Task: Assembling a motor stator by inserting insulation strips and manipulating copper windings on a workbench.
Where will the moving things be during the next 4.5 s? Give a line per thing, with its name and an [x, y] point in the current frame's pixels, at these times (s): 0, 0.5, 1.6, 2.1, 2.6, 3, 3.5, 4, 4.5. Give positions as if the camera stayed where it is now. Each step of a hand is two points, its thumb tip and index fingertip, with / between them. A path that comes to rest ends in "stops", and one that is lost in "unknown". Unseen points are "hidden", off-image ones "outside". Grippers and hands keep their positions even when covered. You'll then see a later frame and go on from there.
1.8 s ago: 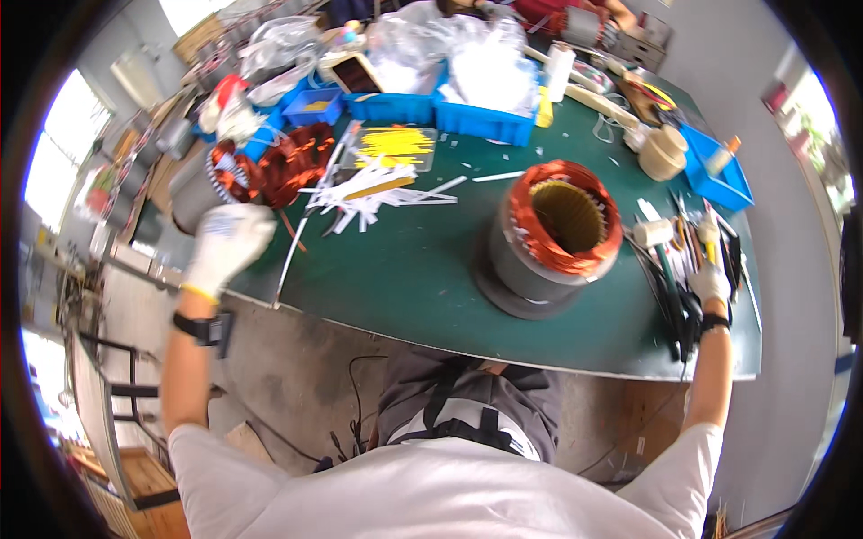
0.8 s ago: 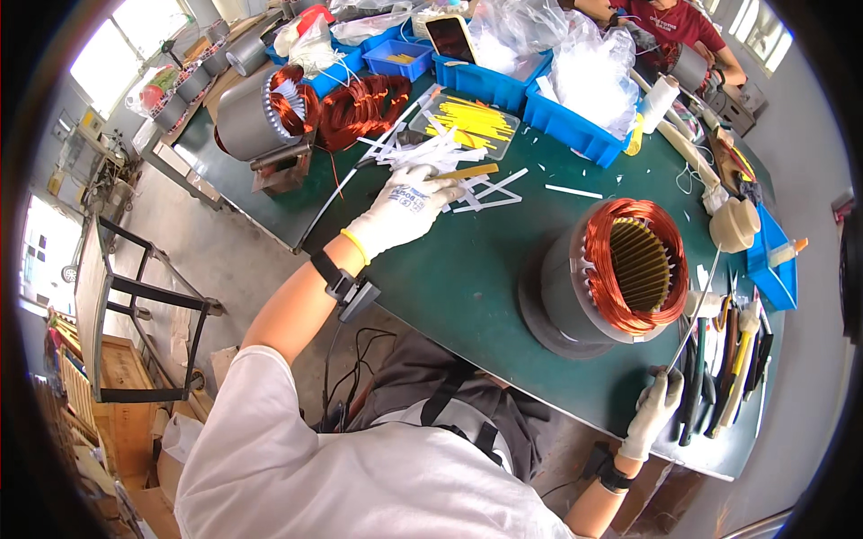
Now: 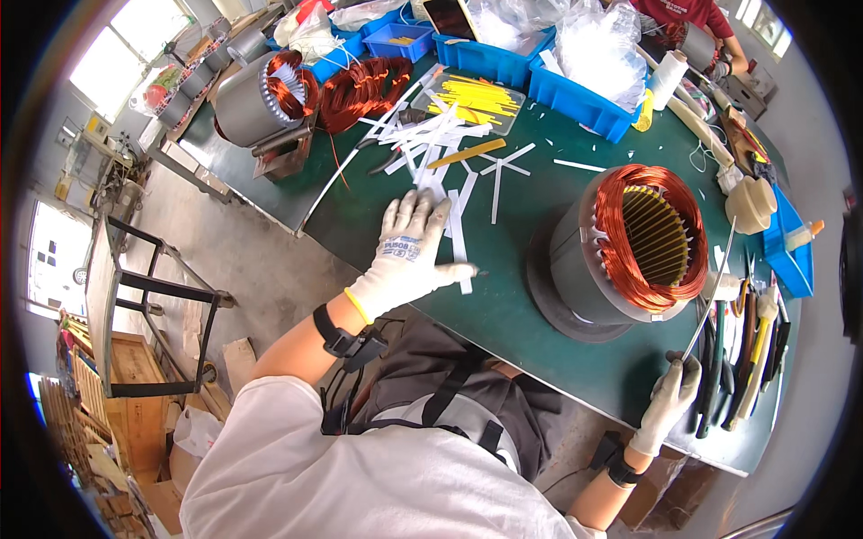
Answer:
long thin metal rod: [712, 290] hidden [716, 294] [748, 343] [683, 311] [667, 287] [728, 318] [666, 378] [666, 407]
bunch of white insulation strips: [457, 243] [447, 226] [471, 312] [519, 317] [590, 396] [594, 396] [649, 316] [672, 313] [687, 318]
left hand: [461, 262]/[449, 201] [463, 237]/[443, 183] [430, 332]/[448, 307] [500, 347]/[502, 337] [573, 422]/[572, 434] [578, 412]/[563, 426] [613, 305]/[628, 317] [620, 311]/[631, 310] [623, 337]/[637, 334]

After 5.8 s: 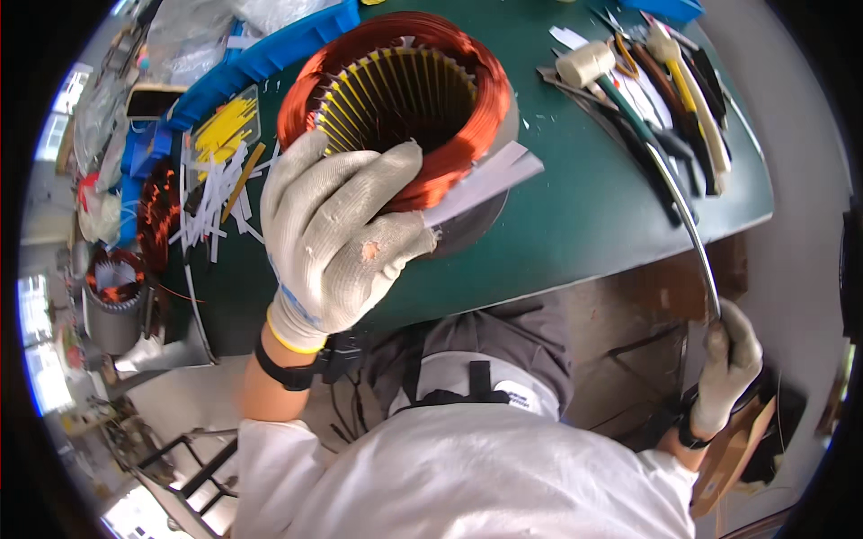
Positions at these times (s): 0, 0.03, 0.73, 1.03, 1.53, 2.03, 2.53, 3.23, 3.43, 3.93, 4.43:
motor stator with copper windings: [398, 119] [398, 118] [393, 121] [411, 127] [384, 130] [397, 126] [389, 125] [394, 123] [421, 121] [392, 114] [394, 109]
long thin metal rod: [690, 226] [686, 226] [575, 209] [536, 215] [554, 257] [592, 205] [540, 210] [590, 251] [655, 205] [598, 203] [571, 197]
bunch of white insulation strips: [485, 183] [488, 182] [507, 149] [529, 179] [439, 195] [487, 143] [506, 149] [459, 195] [515, 172] [507, 128] [511, 125]
left hand: [434, 244]/[405, 223] [443, 250]/[408, 223] [453, 206]/[456, 194] [470, 228]/[473, 216] [389, 235]/[367, 220] [433, 211]/[438, 192] [440, 212]/[456, 195] [401, 226]/[394, 209] [446, 206]/[425, 189] [450, 184]/[448, 174] [466, 183]/[469, 180]
right hand: [712, 322]/[719, 305] [711, 317]/[717, 299] [673, 281]/[679, 247] [607, 254]/[607, 235] [652, 315]/[659, 290] [685, 301]/[692, 261] [632, 269]/[638, 240] [675, 330]/[681, 302] [711, 325]/[721, 304] [701, 292]/[706, 254] [673, 276]/[680, 241]

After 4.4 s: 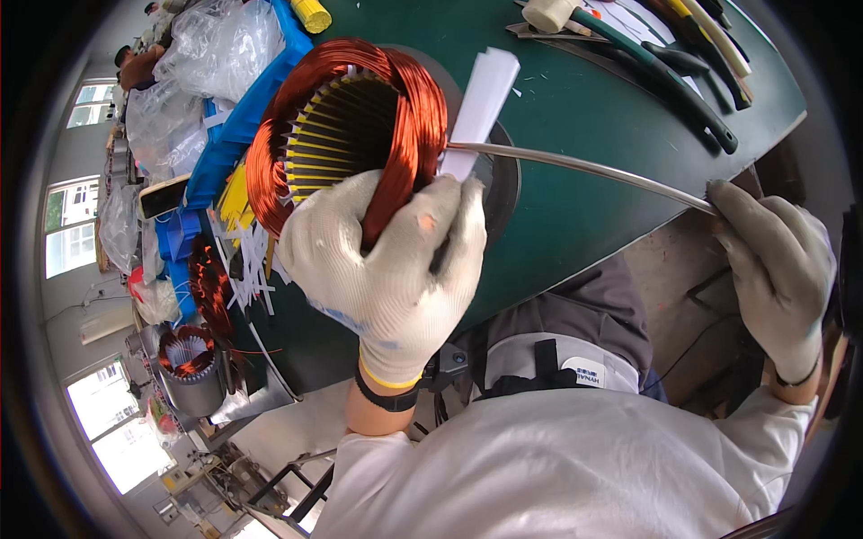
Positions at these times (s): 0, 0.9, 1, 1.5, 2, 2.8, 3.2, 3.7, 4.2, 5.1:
motor stator with copper windings: [357, 141] [378, 153] [382, 150] [361, 162] [379, 143] [367, 156] [363, 156] [377, 149] [371, 142] [349, 162]
long thin metal rod: [583, 164] [652, 177] [644, 179] [553, 183] [545, 196] [544, 181] [529, 202] [612, 152] [532, 157] [559, 84]
bunch of white insulation strips: [479, 112] [468, 187] [478, 148] [474, 121] [503, 135] [484, 141] [476, 189] [474, 105] [503, 131] [500, 164]
left hand: [457, 190]/[450, 193] [411, 243]/[406, 242] [435, 219]/[435, 218] [462, 202]/[460, 203] [460, 213]/[468, 217] [445, 213]/[440, 213] [408, 245]/[403, 235] [458, 176]/[446, 182] [458, 208]/[450, 221] [473, 223]/[462, 215]
right hand: [722, 231]/[720, 187] [763, 276]/[765, 242] [761, 275]/[765, 238] [673, 241]/[669, 211] [649, 252]/[643, 224] [683, 234]/[667, 194] [641, 235]/[628, 209] [753, 230]/[748, 187] [646, 208]/[637, 178] [551, 147]/[511, 128]

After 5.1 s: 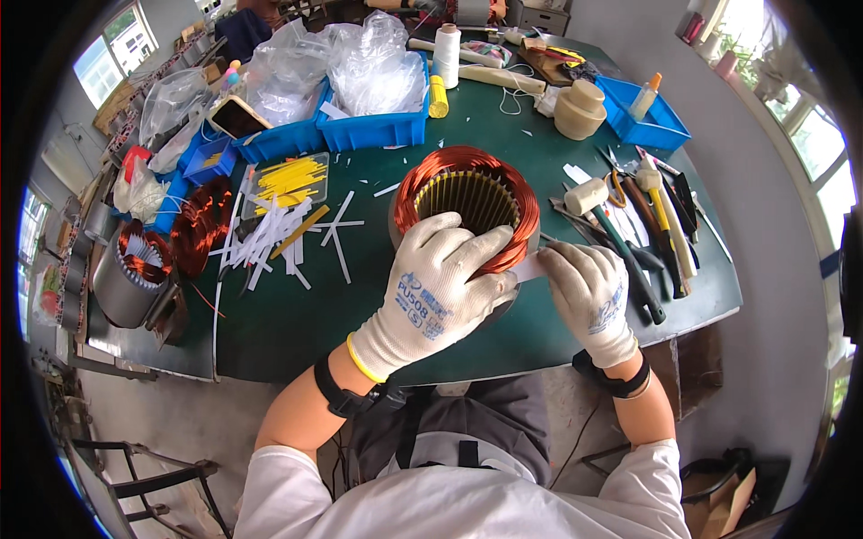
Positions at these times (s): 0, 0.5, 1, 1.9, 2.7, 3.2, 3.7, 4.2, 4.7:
motor stator with copper windings: [464, 216] [473, 216] [473, 216] [496, 222] [479, 219] [479, 220] [472, 225] [453, 225] [457, 227]
bunch of white insulation strips: [527, 268] [650, 194] [669, 234] [670, 168] [670, 168] [670, 168] [670, 168] hidden hidden
white mallet with green handle: [612, 237] [612, 237] [612, 237] [610, 230] [685, 212] [696, 225] stops
small white insulation paper piece: hidden hidden hidden hidden [641, 289] [640, 290] [661, 267] [577, 197] [548, 169]
left hand: [500, 292]/[505, 281] [516, 365]/[537, 338] [424, 337]/[430, 311] [481, 257]/[450, 254] [476, 256]/[449, 259] [483, 244]/[461, 253] [482, 240]/[463, 250] [432, 168]/[433, 123] [451, 165]/[469, 143]
right hand: [553, 274]/[543, 252] [661, 229]/[663, 224] [677, 269]/[675, 266] [618, 261]/[625, 239] [666, 241]/[657, 219] [657, 301]/[652, 281] [676, 275]/[672, 258] [587, 197]/[586, 190] [528, 150]/[526, 153]

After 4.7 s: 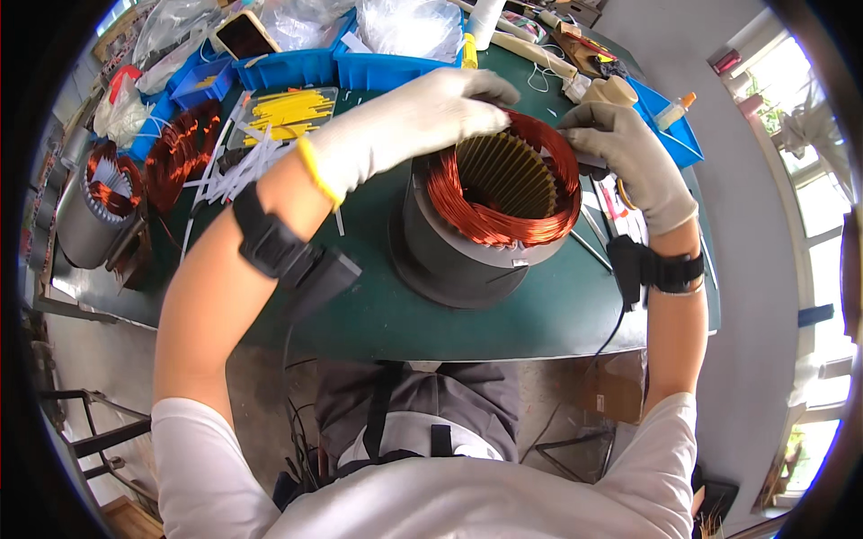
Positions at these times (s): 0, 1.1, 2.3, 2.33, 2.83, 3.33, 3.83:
small white insulation paper piece: [585, 156] [525, 120] hidden hidden hidden hidden hidden
left hand: [498, 126]/[514, 108] [508, 98]/[519, 118] [526, 110]/[508, 112] [525, 110]/[507, 112] [515, 106]/[501, 114] [518, 107]/[508, 117] [522, 103]/[512, 111]
right hand: [575, 132]/[568, 135] [550, 120]/[538, 121] [551, 120]/[531, 111] [548, 120]/[530, 113] [553, 113]/[542, 106] [598, 174]/[596, 168] [593, 160]/[596, 156]

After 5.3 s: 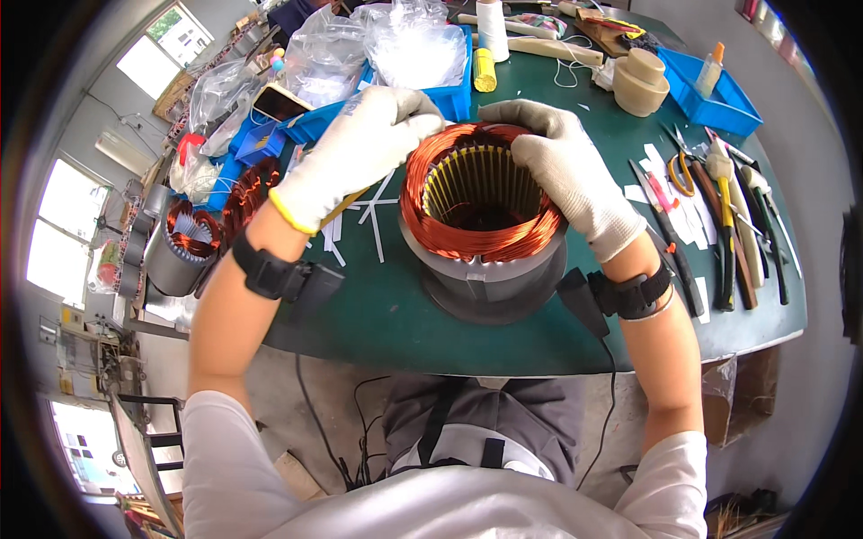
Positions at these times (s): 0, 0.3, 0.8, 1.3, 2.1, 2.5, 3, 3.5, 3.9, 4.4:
motor stator with copper windings: [483, 209] [484, 213] [482, 211] [486, 211] [481, 212] [475, 214] [480, 209] [475, 212] [473, 214] [461, 219]
small white insulation paper piece: [450, 125] [429, 133] [423, 135] [441, 132] [430, 135] [432, 132] [459, 120] [451, 126] hidden hidden
left hand: [446, 122]/[436, 136] [430, 134]/[430, 139] [427, 137]/[422, 143] [439, 126]/[431, 139] [411, 138]/[404, 150] [427, 130]/[407, 147] [447, 117]/[427, 130] [447, 118]/[422, 131] [452, 118]/[431, 126] [446, 115]/[428, 125]
right hand: [521, 146]/[488, 122] [518, 149]/[487, 125] [513, 148]/[485, 129] [514, 144]/[484, 129] [513, 153]/[476, 131] [511, 148]/[477, 125] [498, 144]/[481, 130] [515, 139]/[483, 124] [482, 116]/[468, 113] [481, 124]/[476, 119]

